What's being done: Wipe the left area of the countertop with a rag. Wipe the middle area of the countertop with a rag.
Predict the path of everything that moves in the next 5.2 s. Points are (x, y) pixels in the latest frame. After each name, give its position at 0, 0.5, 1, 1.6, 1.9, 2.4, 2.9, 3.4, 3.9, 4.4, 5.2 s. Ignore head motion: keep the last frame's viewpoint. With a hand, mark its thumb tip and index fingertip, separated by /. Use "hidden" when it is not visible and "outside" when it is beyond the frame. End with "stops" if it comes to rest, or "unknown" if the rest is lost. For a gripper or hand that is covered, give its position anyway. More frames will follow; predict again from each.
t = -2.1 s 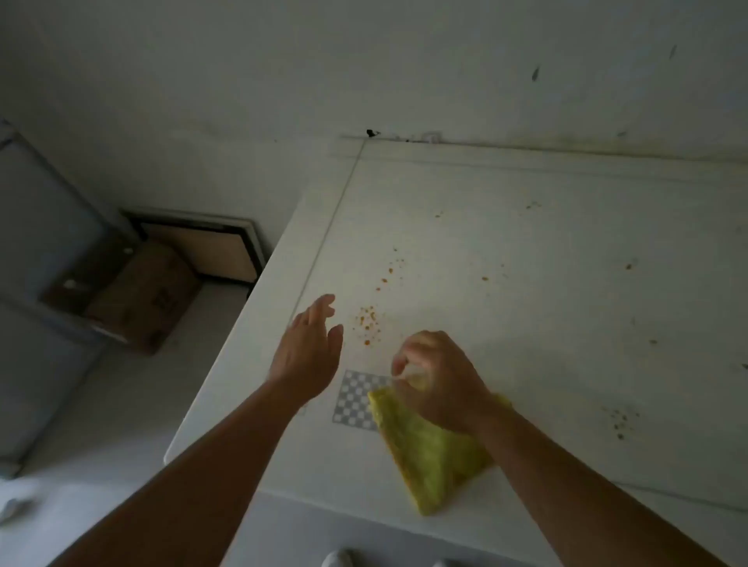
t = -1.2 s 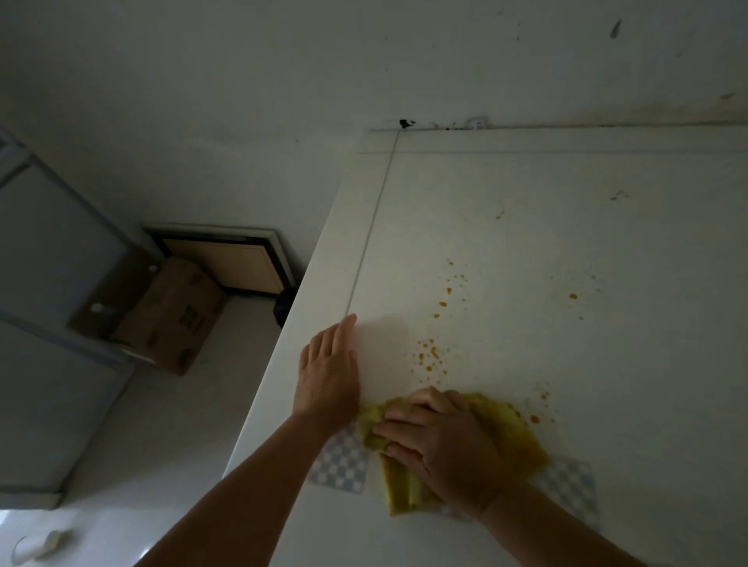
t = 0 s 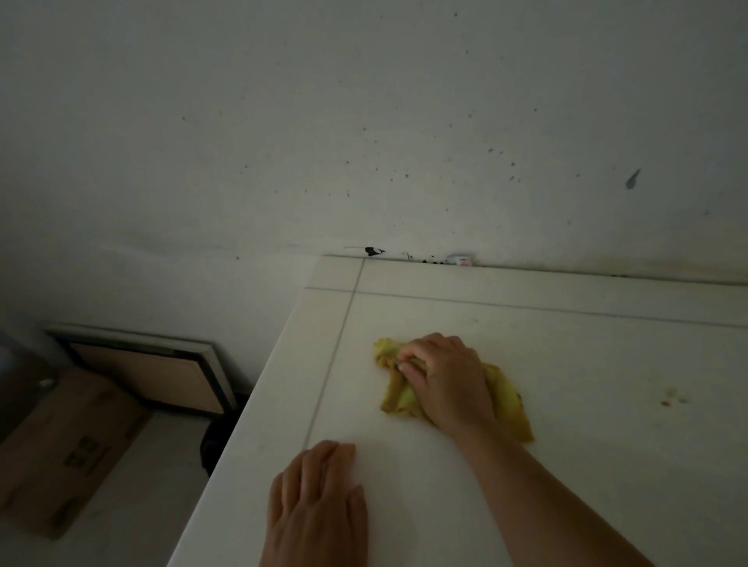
yellow rag: (450, 389) (444, 329) (455, 333) (534, 379) outside outside hidden hidden outside (689, 469) (645, 331)
left hand: (360, 495)/(353, 451) (361, 485)/(355, 442) (358, 486)/(354, 445) (361, 491)/(360, 451) (362, 492)/(361, 474) outside outside outside outside (578, 479)/(582, 459) (588, 468)/(582, 431)
right hand: (400, 364)/(404, 362) (403, 305)/(402, 301) (413, 317)/(409, 302) (484, 364)/(475, 342) (481, 555)/(452, 490) outside unknown

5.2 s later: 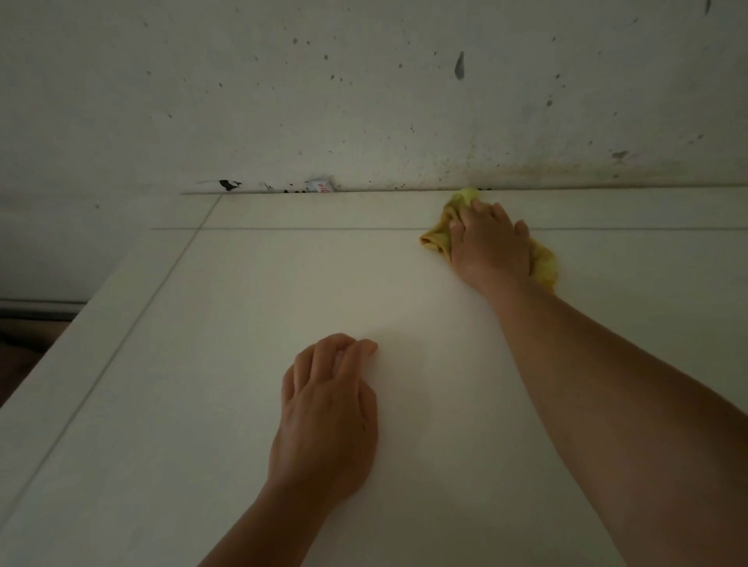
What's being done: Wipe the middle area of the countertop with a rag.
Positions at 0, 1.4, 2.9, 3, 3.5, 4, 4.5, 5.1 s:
yellow rag: (489, 243) outside outside outside (746, 324) (666, 243) outside outside
left hand: (359, 380)/(374, 346) outside (705, 561)/(670, 481) (693, 500)/(662, 431) (689, 375)/(636, 337) (678, 324)/(623, 294) (665, 323)/(617, 295) (721, 358)/(682, 346)
right hand: (456, 220)/(465, 211) outside outside outside (698, 315)/(638, 287) (630, 221)/(610, 204) outside/(739, 209) outside

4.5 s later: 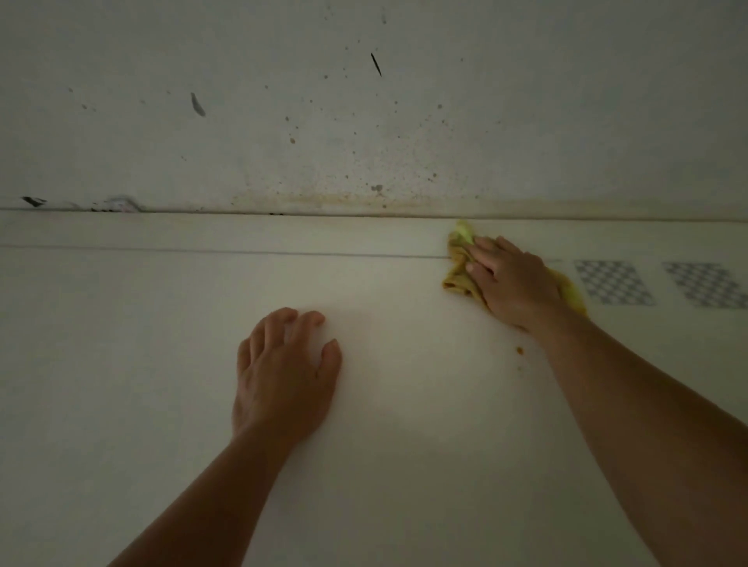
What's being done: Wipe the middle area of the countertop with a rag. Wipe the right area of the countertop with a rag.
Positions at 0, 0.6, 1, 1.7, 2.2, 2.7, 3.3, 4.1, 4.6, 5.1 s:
yellow rag: (511, 279) (549, 479) outside hidden hidden outside (729, 443) (625, 280) (722, 295) outside
left hand: (333, 344)/(320, 317) (353, 376)/(349, 365) outside/(397, 524) outside outside outside (609, 449)/(586, 419) (610, 429)/(591, 397) (609, 424)/(589, 398) (624, 426)/(594, 413)
right hand: (469, 261)/(466, 240) (489, 474)/(458, 412) outside unknown

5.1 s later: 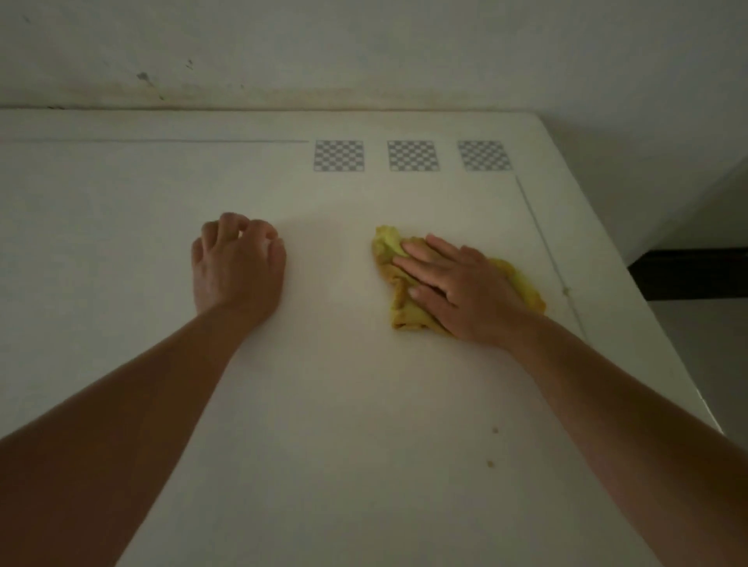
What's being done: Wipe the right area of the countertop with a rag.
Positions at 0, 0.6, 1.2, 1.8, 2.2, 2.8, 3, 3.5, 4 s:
yellow rag: (453, 285) outside outside (615, 480) (569, 287) (517, 189) (511, 179) (519, 202) (539, 371)
left hand: (273, 241)/(269, 241) (356, 388)/(342, 329) (363, 443)/(354, 380) (443, 361)/(427, 327) (454, 286)/(433, 269) (450, 245)/(437, 234) (457, 237)/(438, 199) (446, 241)/(432, 205) (402, 334)/(383, 283)
right hand: (412, 284)/(392, 251) outside/(396, 505) outside (563, 466)/(526, 409) (526, 272)/(501, 247) (479, 168)/(473, 151) (474, 156)/(483, 135) (479, 191)/(477, 167) (486, 365)/(470, 314)

